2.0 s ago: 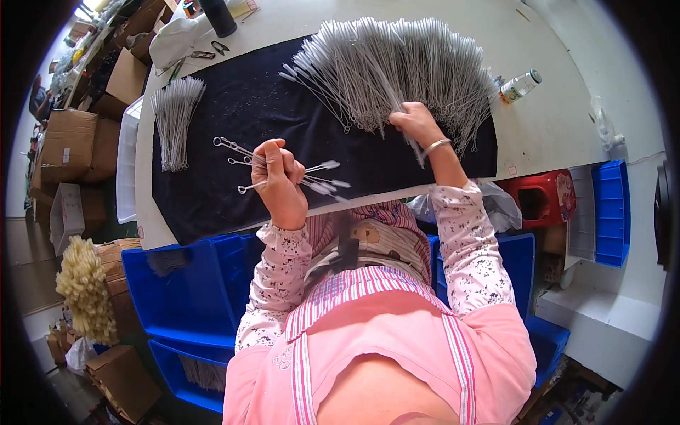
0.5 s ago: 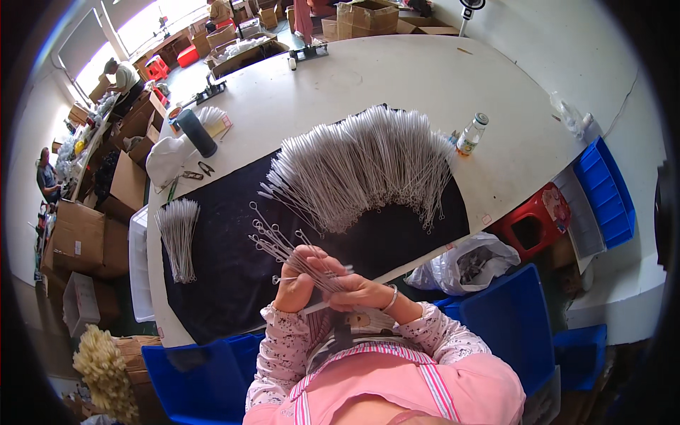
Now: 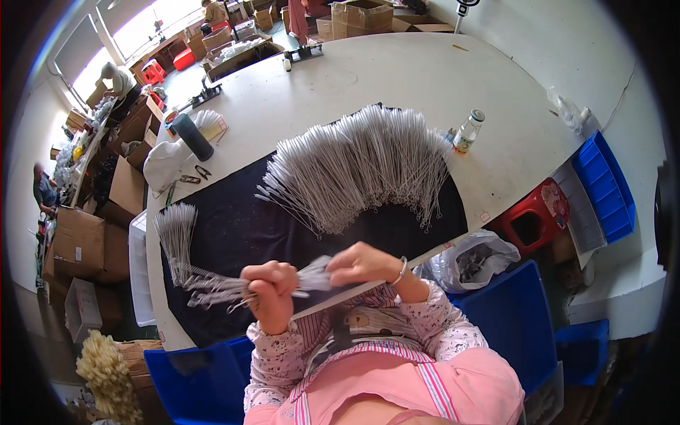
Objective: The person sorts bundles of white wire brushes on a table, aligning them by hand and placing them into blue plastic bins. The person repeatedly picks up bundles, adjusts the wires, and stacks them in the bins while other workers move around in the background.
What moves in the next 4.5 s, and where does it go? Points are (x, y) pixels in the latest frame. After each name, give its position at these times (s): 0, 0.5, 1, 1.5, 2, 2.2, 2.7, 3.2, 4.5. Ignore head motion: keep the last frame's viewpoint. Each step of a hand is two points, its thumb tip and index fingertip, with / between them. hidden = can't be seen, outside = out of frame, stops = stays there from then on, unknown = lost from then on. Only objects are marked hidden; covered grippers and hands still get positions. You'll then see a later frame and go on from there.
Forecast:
bundle of white wire brushes: (266, 286) (279, 269) (280, 269) (282, 267) (282, 269) (281, 267) (279, 263) (285, 263) hidden
left hand: (255, 288)/(278, 278) (279, 249)/(282, 247) (274, 248)/(282, 246) (277, 247)/(284, 247) (279, 246)/(285, 245) (280, 245)/(285, 243) (277, 243)/(281, 231) (259, 256)/(276, 239) (308, 252)/(308, 238)
right hand: (332, 276)/(333, 270) (350, 208)/(366, 200) (345, 197)/(358, 195) (351, 191)/(355, 189) (352, 189)/(357, 188) (357, 189)/(363, 189) (354, 214)/(352, 216) (328, 269)/(325, 266) (258, 276)/(261, 250)

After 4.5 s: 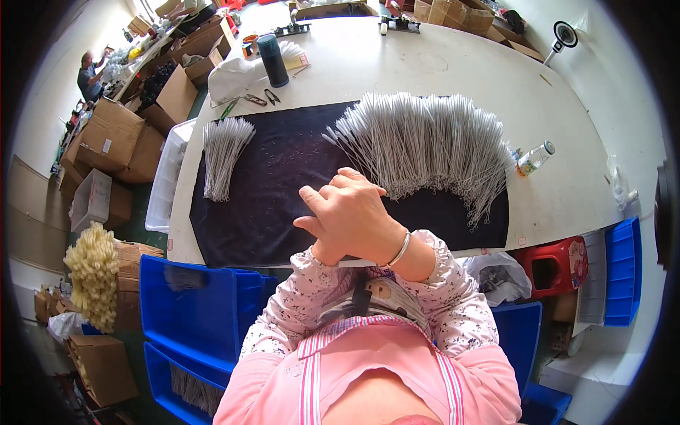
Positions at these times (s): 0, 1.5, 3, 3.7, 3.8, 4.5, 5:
bundle of white wire brushes: hidden (398, 203) (301, 205) (324, 192) (327, 193) (326, 195) (266, 169)
left hand: (372, 204)/(375, 191) (376, 265)/(384, 248) (315, 224)/(326, 223) (315, 219)/(332, 223) (321, 220)/(330, 222) (323, 219)/(331, 228) (270, 197)/(269, 202)
right hand: (314, 209)/(325, 185) (397, 186)/(381, 188) (463, 211)/(456, 210) (328, 197)/(322, 204) (333, 195)/(326, 203) (337, 194)/(329, 203) (356, 209)/(353, 209)

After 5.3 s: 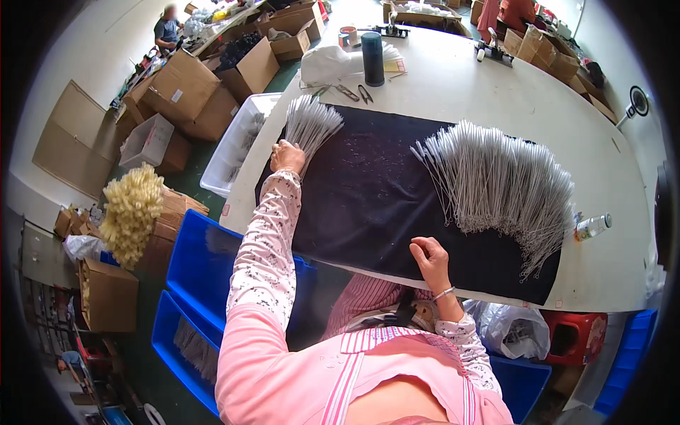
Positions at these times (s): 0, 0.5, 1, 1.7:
left hand: (296, 143)/(284, 145) (294, 150)/(284, 143) (305, 159)/(292, 145) (328, 175)/(319, 162)
right hand: (413, 245)/(415, 242) (439, 252)/(439, 250) (553, 240)/(548, 253) (545, 222)/(545, 240)

